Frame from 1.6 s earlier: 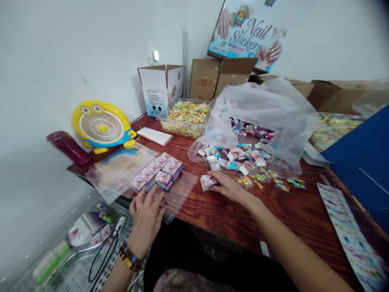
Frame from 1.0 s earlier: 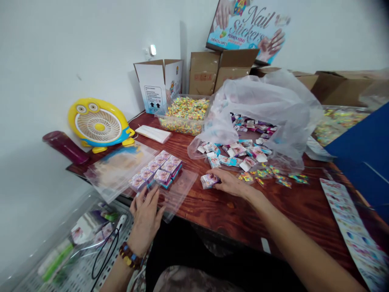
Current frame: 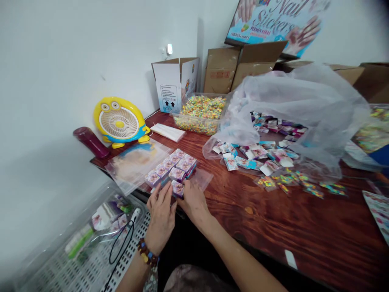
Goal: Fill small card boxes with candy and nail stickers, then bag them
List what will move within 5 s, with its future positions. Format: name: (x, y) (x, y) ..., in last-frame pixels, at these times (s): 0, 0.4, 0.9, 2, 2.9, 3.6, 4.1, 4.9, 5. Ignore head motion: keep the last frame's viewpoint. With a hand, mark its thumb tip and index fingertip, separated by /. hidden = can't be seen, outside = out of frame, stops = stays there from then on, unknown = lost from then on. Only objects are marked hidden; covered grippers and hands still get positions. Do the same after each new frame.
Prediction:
stack of small card boxes with purple top: (177, 188) (174, 185) (171, 181) stops
nail sticker sheet: hidden hidden hidden hidden outside outside (301, 233) (288, 229) (282, 230)
left hand: (173, 201)/(174, 185) (174, 202)/(174, 186) (173, 200)/(174, 185) (172, 197)/(173, 185) (311, 262)/(325, 256) (323, 256)/(326, 246) (306, 217)/(298, 219) (288, 231)/(287, 232) (280, 225)/(282, 225)
right hand: (180, 198)/(182, 186) (178, 195)/(180, 186) (178, 194)/(174, 193) (176, 201)/(165, 198) outside outside (345, 235)/(323, 227) (302, 221)/(300, 227) (293, 228)/(293, 235)

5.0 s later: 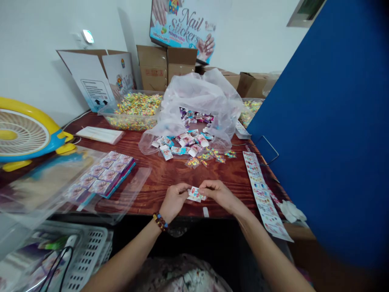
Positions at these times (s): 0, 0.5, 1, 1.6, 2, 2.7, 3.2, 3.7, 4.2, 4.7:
nail sticker sheet: (195, 195) (195, 193) (187, 194) (189, 193) (189, 190) (189, 185) (212, 174) (211, 179) stops
small clear candy packet: hidden hidden (208, 164) (203, 182) (193, 190) (191, 186) (215, 174) (211, 179) stops
small white and blue card box: (167, 152) (167, 152) (167, 152) (167, 152) (167, 152) (167, 152) (166, 152) (169, 157) (173, 164) (173, 164)
left hand: (193, 191)/(196, 191) (194, 189)/(193, 191) (187, 190)/(185, 192) (188, 191)/(186, 192) (191, 187)/(187, 188) (192, 184)/(188, 183) (171, 156)/(168, 148) (184, 154)/(183, 148) (182, 156)/(183, 153) (175, 184)/(172, 179)
right hand: (197, 191)/(200, 195) (193, 190)/(196, 195) (212, 171)/(208, 165) (203, 179)/(206, 180) (198, 184)/(202, 186) (192, 183)/(191, 185) (215, 171)/(215, 176) (215, 176)/(213, 182) stops

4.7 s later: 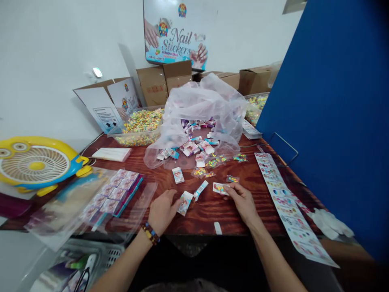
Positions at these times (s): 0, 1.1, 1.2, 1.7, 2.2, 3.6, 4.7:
nail sticker sheet: (221, 189) (196, 228) (196, 231) (194, 211) (188, 211) hidden hidden
small clear candy packet: (221, 189) (198, 229) (195, 232) (193, 211) (188, 212) hidden hidden
small blue card box: (185, 203) (180, 218) (181, 221) (180, 218) (180, 216) (187, 219) (187, 228)
left hand: (181, 198)/(178, 192) (176, 227)/(181, 209) (176, 230)/(183, 212) (178, 225)/(182, 209) (177, 222)/(182, 207) (185, 220)/(186, 207) (186, 225)/(182, 217)
right hand: (224, 186)/(224, 191) (196, 221)/(201, 224) (195, 222)/(199, 222) (194, 204)/(197, 207) (191, 205)/(193, 210) (188, 211)/(185, 214) (192, 216)/(187, 213)

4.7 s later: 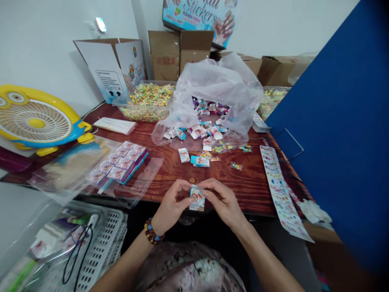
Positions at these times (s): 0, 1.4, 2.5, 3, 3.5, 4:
small blue card box: (197, 200) (198, 207) (200, 209) (204, 194) (179, 175) (179, 175)
nail sticker sheet: hidden hidden (272, 166) (272, 166) (272, 166) (272, 185)
left hand: (196, 198)/(192, 190) (198, 204)/(197, 194) (202, 206)/(202, 197) (204, 199)/(205, 188) (178, 177)/(177, 166) (203, 192)/(204, 182)
right hand: (202, 190)/(197, 188) (204, 196)/(195, 199) (207, 204)/(201, 203) (213, 195)/(208, 193) (278, 181)/(272, 173) (301, 172)/(297, 174)

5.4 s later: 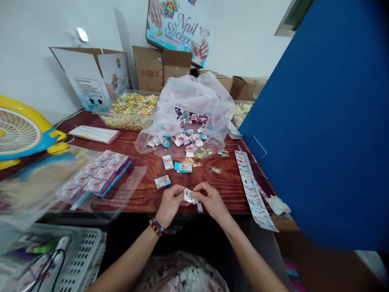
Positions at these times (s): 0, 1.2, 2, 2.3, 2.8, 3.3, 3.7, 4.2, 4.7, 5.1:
small clear candy packet: (216, 170) (189, 192) (196, 181) (203, 186) (205, 186) (201, 195) (197, 212) (191, 216) (194, 196) (191, 196)
nail sticker sheet: (190, 196) (189, 192) (196, 180) (205, 184) (207, 183) (203, 194) (199, 209) (193, 214) (195, 195) (191, 195)
small pink card box: hidden hidden (180, 137) (182, 137) (187, 136) (192, 201) (197, 197) (188, 192) (187, 198) (185, 197)
left hand: (190, 191)/(188, 191) (189, 188)/(185, 189) (188, 178)/(189, 179) (185, 151)/(192, 148) (189, 152)/(194, 146) (193, 211)/(190, 191) (186, 203)/(193, 190) (185, 198)/(185, 188) (184, 204)/(188, 189) (183, 202)/(186, 188)
right hand: (191, 191)/(194, 192) (194, 187)/(196, 192) (200, 178)/(200, 184) (209, 182)/(208, 188) (211, 182)/(209, 187) (207, 191)/(207, 196) (203, 208)/(206, 213) (198, 216)/(197, 221) (197, 192)/(199, 199) (194, 195)/(191, 199)

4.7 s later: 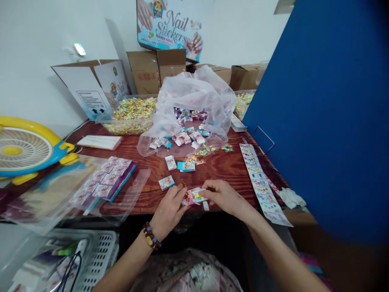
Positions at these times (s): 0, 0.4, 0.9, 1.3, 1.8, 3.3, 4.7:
small pink card box: (188, 198) (187, 197) (190, 195) (192, 203) (189, 200) (188, 210) (167, 181)
left hand: (188, 204)/(191, 189) (187, 203)/(190, 188) (189, 202)/(190, 189) (191, 204)/(194, 194) (192, 202)/(189, 191) (193, 210)/(187, 198) (164, 185)/(167, 175)
right hand: (200, 192)/(202, 198) (198, 194)/(195, 199) (196, 194)/(195, 196) (196, 194)/(197, 197) (196, 194)/(195, 186) (196, 199)/(187, 200) (232, 184)/(228, 180)

